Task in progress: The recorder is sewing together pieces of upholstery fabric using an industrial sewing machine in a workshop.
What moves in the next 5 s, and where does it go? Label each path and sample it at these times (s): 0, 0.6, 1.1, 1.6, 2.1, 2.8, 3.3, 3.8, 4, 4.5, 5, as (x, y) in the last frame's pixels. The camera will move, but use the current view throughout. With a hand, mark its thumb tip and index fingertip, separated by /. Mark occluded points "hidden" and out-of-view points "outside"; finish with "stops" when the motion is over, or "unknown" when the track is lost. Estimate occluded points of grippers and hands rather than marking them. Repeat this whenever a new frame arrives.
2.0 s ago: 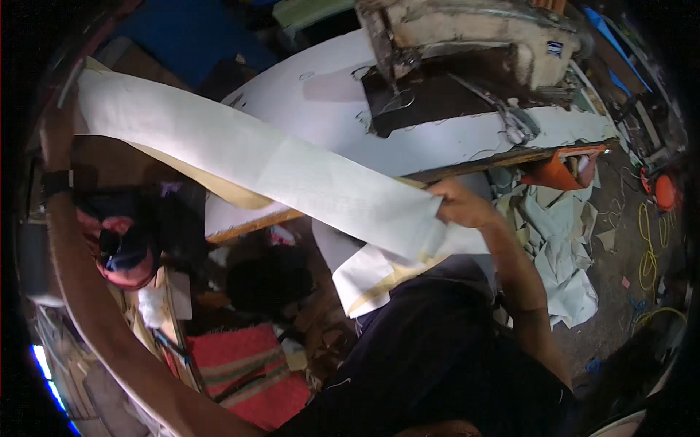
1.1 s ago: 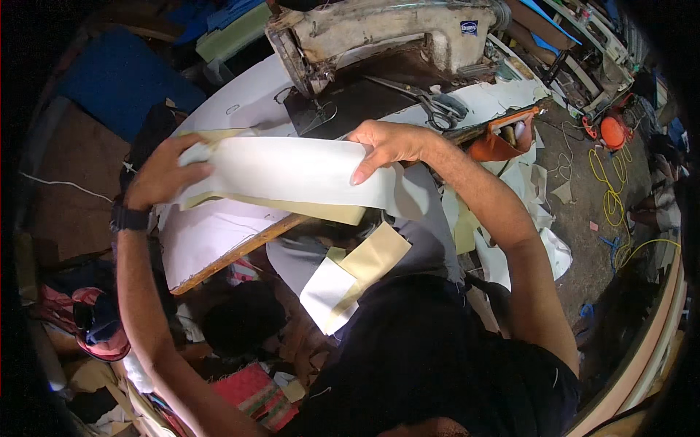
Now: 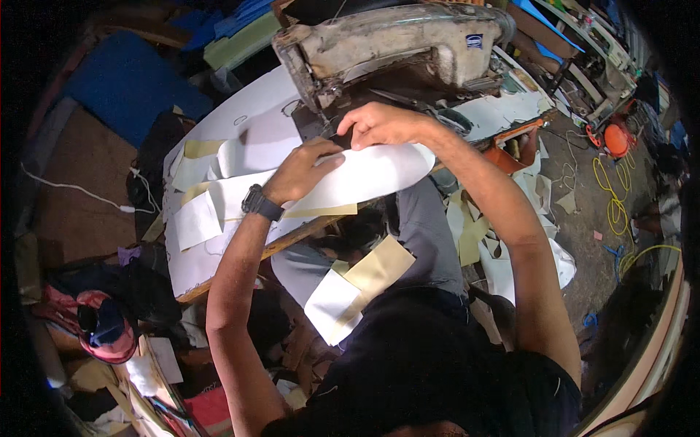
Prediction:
long white and tan fabric strip with rounded end: (317, 188) (325, 208) (332, 235) (331, 221) (292, 209) (328, 236) (320, 250) (366, 225) (368, 219) (358, 220) (344, 256)
left hand: (340, 162)/(339, 147) (304, 203)/(300, 205) (312, 239)/(308, 232) (299, 254)/(285, 233) (216, 225)/(214, 222) (261, 297)/(256, 296) (298, 293)/(292, 276) (362, 223)/(365, 225) (360, 229)/(362, 229) (358, 247)/(351, 236) (324, 274)/(310, 266)
right hand: (353, 150)/(341, 138) (366, 175)/(357, 159) (379, 201)/(375, 175) (386, 158)/(380, 136) (385, 147)/(382, 127) (397, 161)/(390, 142) (372, 197)/(370, 184) (381, 209)/(383, 180) (377, 215)/(376, 190) (372, 216)/(360, 185) (386, 204)/(380, 198)

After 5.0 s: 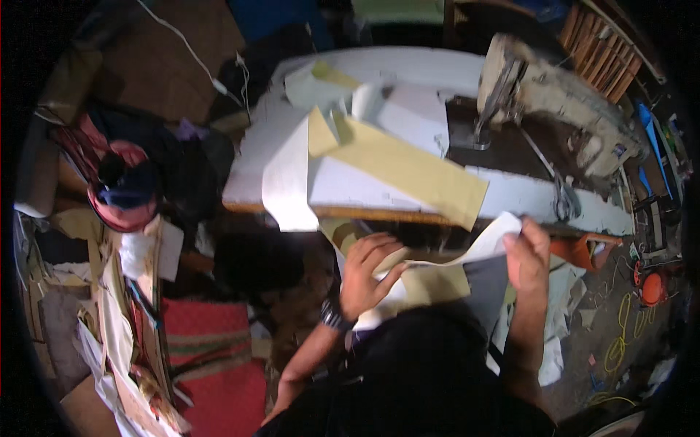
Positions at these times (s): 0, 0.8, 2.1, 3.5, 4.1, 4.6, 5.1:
long white and tan fabric strip with rounded end: (437, 259) (284, 182) (298, 188) (301, 135) (299, 127) (295, 128) (263, 139)
long tan and white fabric strip with square end: (330, 90) (330, 90) (444, 173) (380, 193) (379, 189) (401, 187) (378, 162)
left hand: (400, 263)/(393, 248) (283, 163)/(264, 153) (302, 155)/(305, 132) (311, 139)/(314, 133) (302, 137)/(311, 126) (291, 135)/(300, 126) (260, 130)/(272, 114)
right hand: (505, 238)/(503, 230) (481, 204)/(482, 197) (478, 202)/(476, 182) (336, 226)/(345, 189) (482, 209)/(465, 193) (358, 210)/(375, 176) (367, 204)/(370, 163)

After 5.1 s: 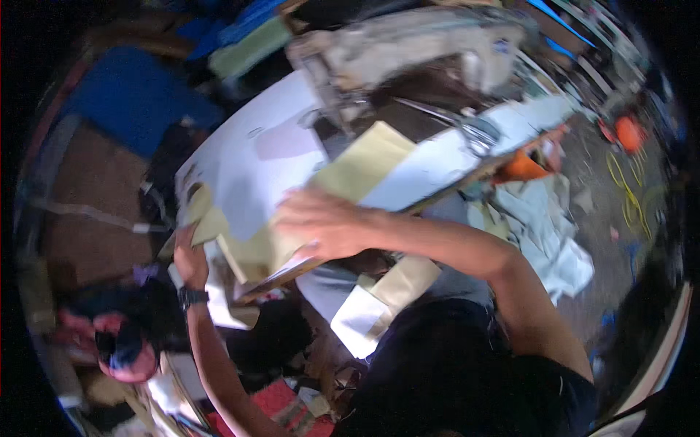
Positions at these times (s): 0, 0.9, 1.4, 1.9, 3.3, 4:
long white and tan fabric strip with rounded end: (206, 240) (271, 263) (346, 249) (331, 269) (328, 153) (318, 135)
left hand: (199, 234)/(200, 217) (274, 241)/(278, 233) (299, 313)/(298, 307) (190, 331)/(181, 316) (355, 204)/(337, 185) (344, 150)/(333, 150)
right hand: (304, 256)/(290, 219) (294, 215)/(289, 219) (409, 143)/(380, 108) (466, 208)/(460, 180) (404, 228)/(388, 236) (430, 215)/(430, 207)

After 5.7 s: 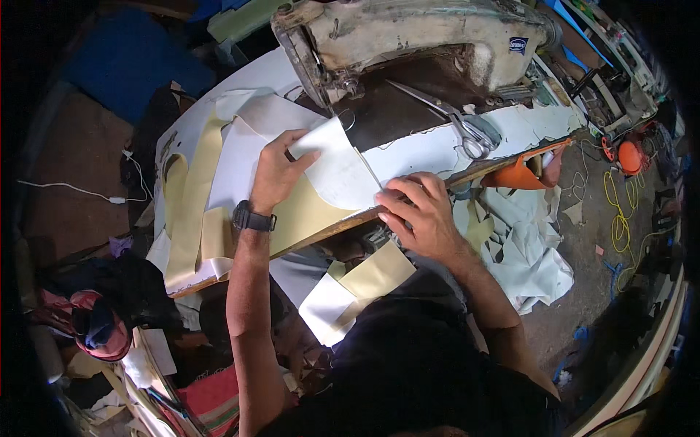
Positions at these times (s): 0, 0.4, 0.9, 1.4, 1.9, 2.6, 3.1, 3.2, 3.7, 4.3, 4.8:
long white and tan fabric strip with rounded end: (279, 120) (274, 113) (279, 110) (264, 97) (258, 98) (270, 104) (265, 105) (263, 102) (263, 102) stops
long tan and white fabric strip with square end: (295, 216) (304, 214) (305, 210) (291, 177) (289, 170) (252, 165) stops
left hand: (317, 154)/(308, 135) (319, 153)/(313, 125) (312, 166)/(332, 150) (302, 142)/(326, 129) (307, 137)/(320, 123) (319, 163)/(321, 148) (321, 164)/(322, 147) (322, 164)/(322, 147) (318, 161)/(317, 144) (321, 161)/(321, 144) (325, 160)/(324, 143)
right hand: (390, 214)/(384, 197) (384, 219)/(381, 197) (379, 227)/(380, 204) (356, 216)/(363, 183) (349, 206)/(362, 173) (383, 178)/(376, 159) (377, 186)/(363, 168) (375, 189)/(361, 172) (374, 190)/(362, 174) (371, 193)/(364, 174) (371, 191)/(369, 173)

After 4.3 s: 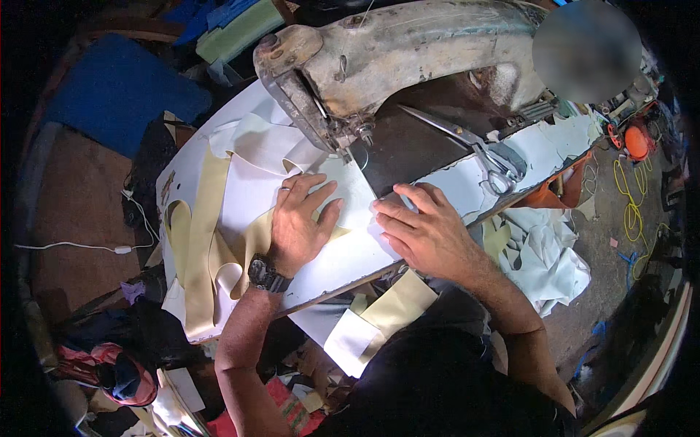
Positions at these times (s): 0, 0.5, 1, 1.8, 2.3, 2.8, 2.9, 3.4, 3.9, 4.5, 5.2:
long white and tan fabric strip with rounded end: (260, 146) (255, 147) (255, 143) (254, 150) (257, 146) (251, 149) (255, 148) (257, 155) (260, 157) (254, 161) (256, 156)
long tan and white fabric strip with square end: (259, 233) (259, 236) (259, 234) (260, 236) (262, 232) (259, 235) (262, 233) (266, 238) (270, 240) (266, 245) (268, 246)
left hand: (335, 205)/(332, 187) (339, 205)/(336, 186) (340, 204)/(337, 185) (334, 214)/(354, 189) (334, 214)/(355, 189) (331, 213)/(352, 188) (335, 210)/(357, 188) (354, 216)/(356, 198) (356, 225)/(361, 212) (348, 216)/(351, 205) (347, 224)/(355, 206)
right hand: (392, 239)/(384, 219) (393, 238)/(388, 218) (396, 236)/(391, 215) (541, 4)/(546, 17) (571, 18)/(566, 26) (573, 52)/(561, 54) (565, 67)/(557, 67) (538, 117)/(539, 96) (535, 119)/(540, 96) (407, 210)/(401, 204) (381, 204)/(382, 202)

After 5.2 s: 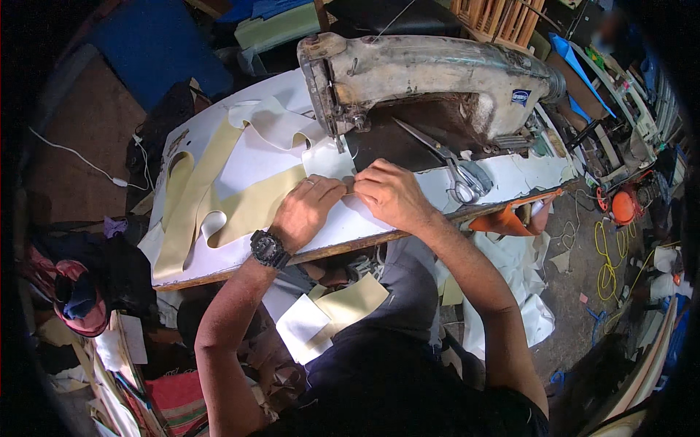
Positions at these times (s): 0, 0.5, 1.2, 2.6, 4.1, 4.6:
left hand: (328, 203)/(339, 190) (334, 205)/(338, 194) (335, 202)/(339, 192) (320, 191)/(326, 183) (328, 198)/(331, 191) (330, 202)/(336, 195)
right hand: (361, 193)/(362, 190) (374, 203)/(370, 188) (367, 213)/(369, 203) (304, 250)/(316, 204) (296, 259)/(308, 223) (309, 258)/(319, 229)

